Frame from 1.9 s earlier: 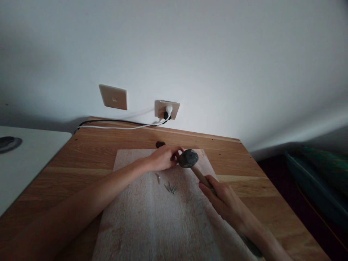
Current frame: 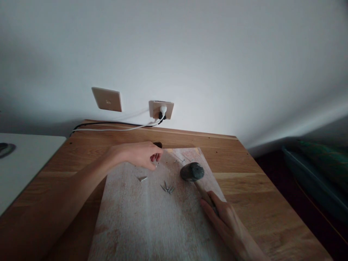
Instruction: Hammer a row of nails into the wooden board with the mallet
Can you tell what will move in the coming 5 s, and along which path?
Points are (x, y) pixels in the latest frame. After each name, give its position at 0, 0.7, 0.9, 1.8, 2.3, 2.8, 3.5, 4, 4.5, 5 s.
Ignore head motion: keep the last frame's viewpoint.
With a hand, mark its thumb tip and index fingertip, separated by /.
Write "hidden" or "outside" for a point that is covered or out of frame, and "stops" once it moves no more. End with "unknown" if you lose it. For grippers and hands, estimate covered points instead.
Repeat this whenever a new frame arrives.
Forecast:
rubber mallet with wooden handle: (201, 187) (201, 187) (200, 187) (201, 187) (201, 187) (201, 188) (187, 175) (185, 174) (185, 176) (197, 191)
small steel nail: (158, 162) (165, 160) (166, 160) (169, 161) (170, 161) (170, 161) hidden hidden hidden (170, 161)
left hand: (151, 167)/(155, 165) (156, 177)/(157, 178) (161, 161)/(168, 161) (164, 163)/(166, 162) (164, 161)/(167, 162) (163, 161)/(168, 163) (162, 161)/(173, 151) (162, 160)/(173, 152) stops
right hand: (205, 207)/(203, 198) (204, 206)/(203, 198) (204, 206)/(203, 200) (203, 201)/(201, 197) (202, 201)/(201, 200) (201, 198)/(202, 209) (186, 185)/(190, 195) (185, 184)/(189, 193) (184, 186)/(188, 196) (197, 204)/(197, 203)

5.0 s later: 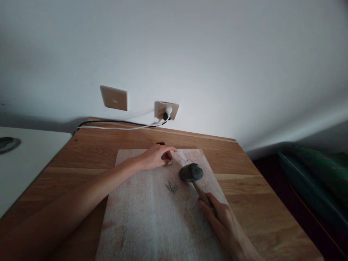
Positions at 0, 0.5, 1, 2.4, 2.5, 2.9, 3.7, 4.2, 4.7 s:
left hand: (167, 161)/(177, 154) (164, 186)/(167, 187) (165, 189)/(166, 190) (167, 185)/(171, 187) (168, 184)/(171, 187) stops

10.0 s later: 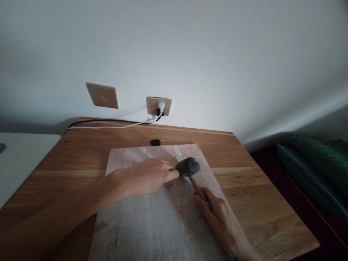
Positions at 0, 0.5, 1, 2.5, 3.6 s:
rubber mallet with wooden handle: (196, 185) (196, 185) (195, 185) (189, 176) (177, 171)
left hand: (164, 177)/(173, 185) (162, 170)/(168, 175) (156, 155)/(161, 157) (154, 158)/(162, 155) (152, 159)/(162, 151)
right hand: (197, 197)/(194, 197) (197, 197)/(195, 194) (197, 198)/(195, 197) (188, 188)/(188, 196) (176, 181)/(178, 188)

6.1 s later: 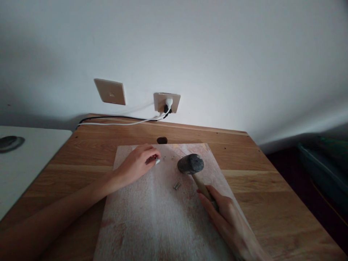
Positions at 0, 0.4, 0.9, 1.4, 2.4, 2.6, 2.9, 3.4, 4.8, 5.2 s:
rubber mallet with wooden handle: hidden (183, 169) (175, 169) (194, 179) (200, 183) stops
left hand: (154, 158)/(158, 160) (151, 160)/(161, 151) (149, 160)/(161, 149) (157, 168)/(163, 165) (181, 201)/(177, 202) (181, 202)/(179, 203) (184, 202)/(181, 204) (144, 158)/(150, 157) (145, 158)/(151, 159) (146, 158)/(152, 156)

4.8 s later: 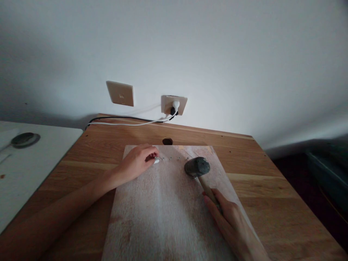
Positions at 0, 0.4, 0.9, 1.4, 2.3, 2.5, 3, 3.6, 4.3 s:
rubber mallet with wooden handle: (206, 186) (206, 187) (176, 169) (174, 169) (193, 179) (214, 186) stops
left hand: (152, 158)/(158, 159) (152, 158)/(158, 156) (150, 159)/(160, 153) (148, 160)/(160, 149) (152, 161)/(160, 150) (162, 167)/(166, 165) (196, 182)/(201, 183) (141, 158)/(146, 159) (145, 159)/(149, 161)
right hand: (206, 201)/(204, 192) (205, 198)/(203, 204) (176, 181)/(179, 189) (174, 179)/(177, 188) (191, 191)/(191, 193) (213, 196)/(211, 198) (217, 195)/(213, 199) (216, 196)/(211, 198) (215, 196)/(212, 196)

